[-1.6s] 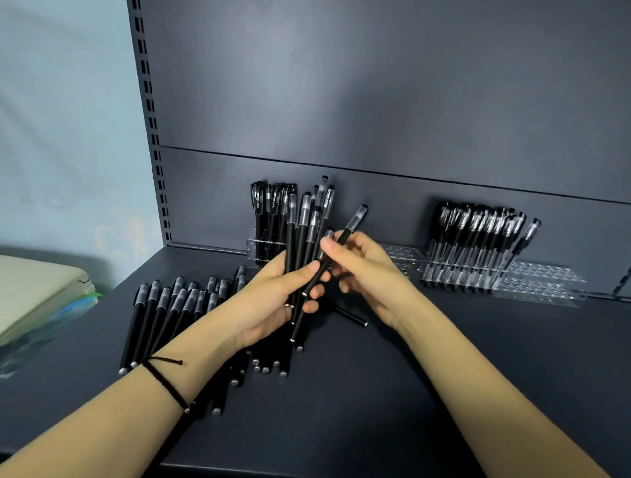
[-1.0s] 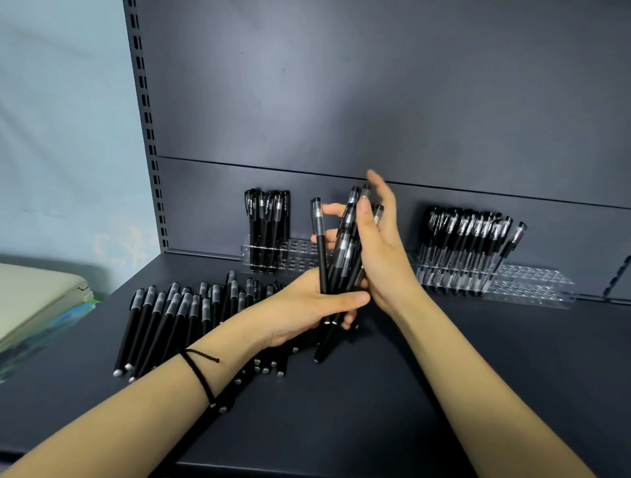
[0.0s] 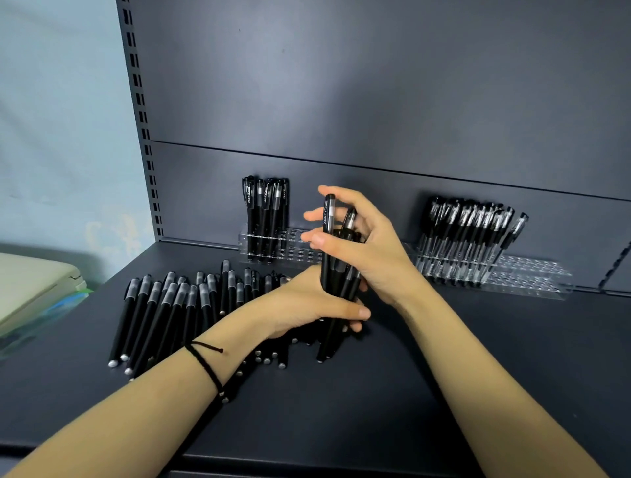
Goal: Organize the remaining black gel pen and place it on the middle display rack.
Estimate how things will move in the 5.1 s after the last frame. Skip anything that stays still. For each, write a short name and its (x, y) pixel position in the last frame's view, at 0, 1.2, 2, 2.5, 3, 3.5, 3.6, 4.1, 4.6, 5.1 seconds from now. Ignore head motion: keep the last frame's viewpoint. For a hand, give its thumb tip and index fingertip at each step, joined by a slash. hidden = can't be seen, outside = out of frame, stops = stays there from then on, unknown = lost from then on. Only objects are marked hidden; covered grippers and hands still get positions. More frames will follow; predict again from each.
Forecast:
bunch of black gel pens: (338, 274) (231, 238) (254, 263) (285, 279) (350, 254) (340, 265) (325, 263) (251, 231) (237, 232) (239, 234)
few black gel pens: hidden (302, 299) (330, 278) (311, 256) hidden hidden hidden hidden hidden hidden
black gel pen: hidden hidden hidden hidden hidden hidden (349, 253) (303, 188) (291, 199) hidden
left hand: (367, 315)/(367, 294) (260, 212)/(248, 228) (284, 244)/(287, 252) (316, 271)/(325, 272) (378, 276)/(380, 261) (367, 278)/(371, 270) (354, 272)/(359, 262) (276, 217)/(283, 214) (260, 219)/(265, 221) (265, 221)/(269, 217)
right hand: (310, 238)/(316, 189) (269, 304)/(310, 300) (314, 271)/(325, 280) (299, 247)/(309, 265) (412, 155)/(380, 135) (366, 185)/(352, 169) (350, 202)/(358, 178) (320, 152)/(337, 144) (296, 166)/(312, 162) (263, 177)/(264, 176)

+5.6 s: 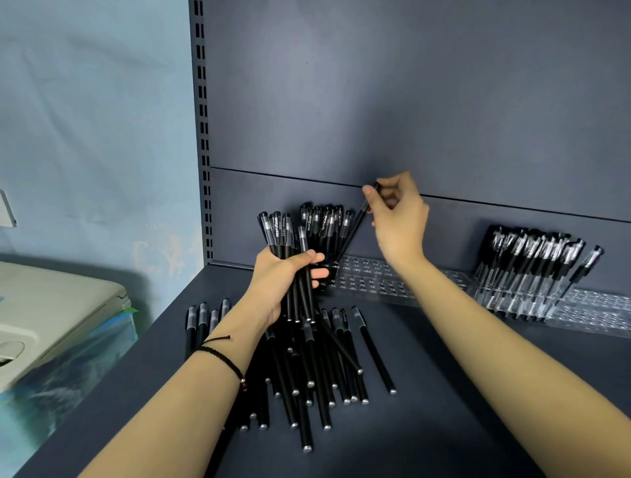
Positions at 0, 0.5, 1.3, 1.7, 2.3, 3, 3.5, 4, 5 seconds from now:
bunch of black gel pens: (291, 264) (298, 266) (307, 273) (304, 272) (305, 272) (307, 274) (306, 276) stops
black gel pen: (356, 225) (340, 241) hidden hidden hidden hidden hidden hidden hidden
black gel pen: hidden hidden (364, 216) (349, 243) hidden hidden hidden hidden hidden
black gel pen: hidden hidden hidden hidden (349, 232) (345, 245) hidden hidden hidden
black gel pen: hidden hidden hidden hidden hidden (323, 271) (341, 237) (355, 244) hidden
left hand: (315, 251)/(314, 251) (325, 250)/(323, 243) (335, 259)/(336, 259) (334, 257)/(330, 250) (328, 257)/(332, 251) (334, 262)/(332, 252) (330, 252)/(334, 249) (335, 259)/(337, 263) (324, 249)/(319, 259)
right hand: (366, 186)/(378, 188) (345, 197)/(343, 207) (375, 184)/(380, 177) (363, 196)/(357, 210) (366, 197)/(368, 185) (349, 220)/(349, 210) (357, 198)/(360, 187) (363, 213)/(361, 199) (400, 182)/(397, 168)

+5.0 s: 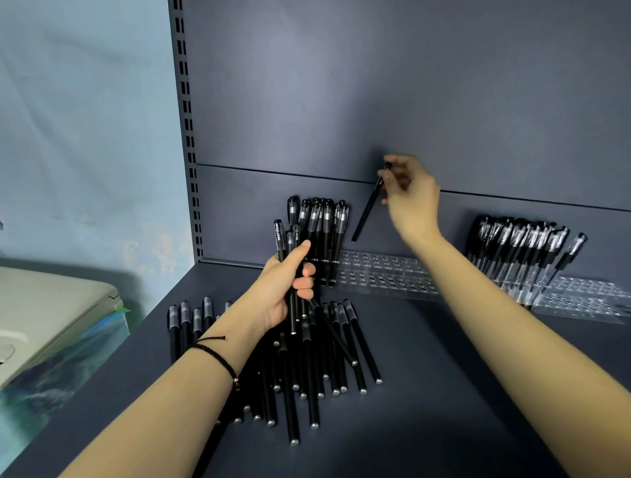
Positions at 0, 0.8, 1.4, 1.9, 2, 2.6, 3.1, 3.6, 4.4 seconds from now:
bunch of black gel pens: (293, 274) (297, 268) (300, 271) (299, 273) (301, 275) (305, 274) (305, 280) (306, 274) (312, 276)
black gel pen: hidden (317, 261) (332, 248) (363, 216) (353, 234) hidden hidden hidden hidden
black gel pen: hidden hidden hidden hidden hidden (336, 245) (356, 232) hidden hidden
black gel pen: hidden hidden hidden hidden hidden hidden (305, 295) (318, 276) (356, 238)
left hand: (312, 243)/(307, 253) (323, 241)/(330, 245) (333, 254)/(332, 255) (319, 239)/(318, 253) (323, 248)/(315, 258) (325, 244)/(335, 253) (319, 260)/(329, 263) (332, 247)/(340, 252) (326, 251)/(336, 257)
right hand: (386, 174)/(384, 160) (322, 217)/(319, 212) (347, 205)/(348, 197) (375, 187)/(378, 177) (360, 204)/(361, 194) (355, 205)/(354, 196) (364, 203)/(364, 191) (336, 224)/(331, 222) (363, 201)/(359, 207)

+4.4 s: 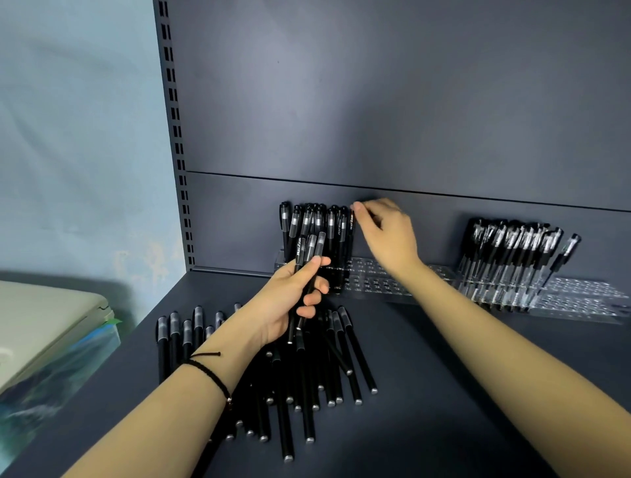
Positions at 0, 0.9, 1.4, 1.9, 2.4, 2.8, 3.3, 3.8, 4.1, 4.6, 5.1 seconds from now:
black gel pen: hidden (372, 212) (356, 243) hidden hidden hidden hidden hidden hidden hidden hidden
black gel pen: hidden hidden (310, 288) (356, 231) (351, 249) hidden hidden hidden hidden hidden hidden
black gel pen: hidden hidden hidden (304, 292) (312, 288) (328, 270) (388, 216) (361, 247) stops
bunch of black gel pens: hidden hidden hidden hidden hidden hidden hidden hidden hidden (356, 351) (382, 340)
left hand: (319, 257)/(329, 263) (310, 264)/(324, 279) (323, 265)/(321, 268) (319, 256)/(335, 264) (325, 266)/(325, 266) (333, 261)/(337, 265) (370, 337)/(367, 316) (367, 335)/(364, 315) (336, 306)/(334, 288) (314, 319)/(314, 300) (317, 310)/(316, 301)
right hand: (356, 205)/(351, 212) (388, 175)/(396, 172) (366, 206)/(364, 208) (381, 197)/(385, 190) (351, 222)/(350, 213) (336, 234)/(330, 242) (401, 185)/(406, 177) (368, 212)/(359, 208) (357, 270)/(359, 266) (330, 345)/(352, 314) (362, 341)/(383, 330)

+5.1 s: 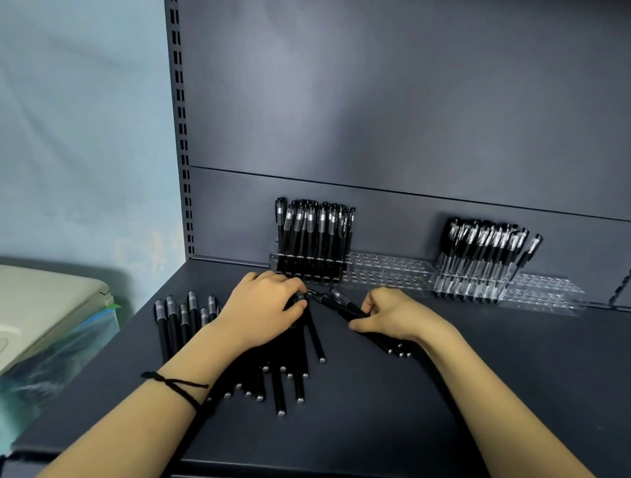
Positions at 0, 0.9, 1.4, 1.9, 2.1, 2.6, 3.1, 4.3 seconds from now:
bunch of black gel pens: (365, 323) (361, 279) (348, 290) (334, 285) (335, 283) (284, 270) (282, 279) (248, 257)
left hand: (307, 295)/(307, 287) (320, 248)/(329, 279) (311, 252)/(327, 251) (303, 234)/(323, 230) (332, 247)/(352, 254) (274, 227)/(292, 233) (296, 246)/(293, 251) (262, 216)/(272, 219)
right hand: (347, 323)/(366, 315) (350, 277)/(344, 282) (334, 278)/(331, 293) (325, 281)/(317, 296) (326, 277)/(315, 294) (331, 271)/(320, 294) (331, 335)/(339, 321) (301, 305)/(311, 310)

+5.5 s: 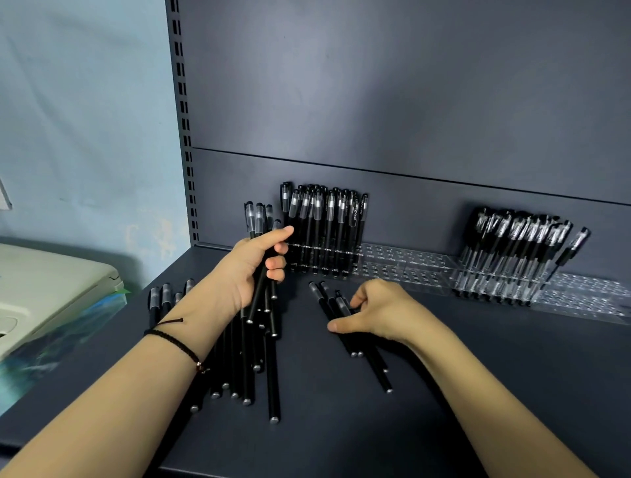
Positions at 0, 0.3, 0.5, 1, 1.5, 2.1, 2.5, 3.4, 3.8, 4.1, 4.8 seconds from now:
bunch of black gel pens: (262, 266) (272, 273) (280, 280) (301, 287) (323, 292) (322, 275) (338, 265) (328, 276) (327, 278) (306, 266) (313, 267)
few black gel pens: (350, 330) (366, 335) (376, 338) (353, 298) (344, 307) hidden hidden hidden hidden hidden hidden
black gel pen: hidden hidden hidden hidden hidden hidden hidden (344, 268) (376, 248) (396, 204) (375, 214)
left hand: (294, 229)/(279, 239) (304, 237)/(291, 245) (312, 239)/(299, 250) (318, 244)/(327, 252) (341, 259)/(351, 255) (344, 252)/(354, 240) (367, 259)/(368, 254) (358, 267)/(358, 272) (353, 270)/(359, 272) (330, 260)/(333, 261) (338, 259)/(341, 258)
right hand: (325, 325)/(349, 304) (337, 328)/(364, 314) (339, 326)/(366, 317) (335, 273)/(335, 283) (321, 271)/(343, 300) (322, 285)/(346, 306) (424, 187)/(378, 190) (365, 238)/(367, 235) (391, 221)/(403, 206) (415, 189)/(423, 163) (388, 198)/(385, 173)

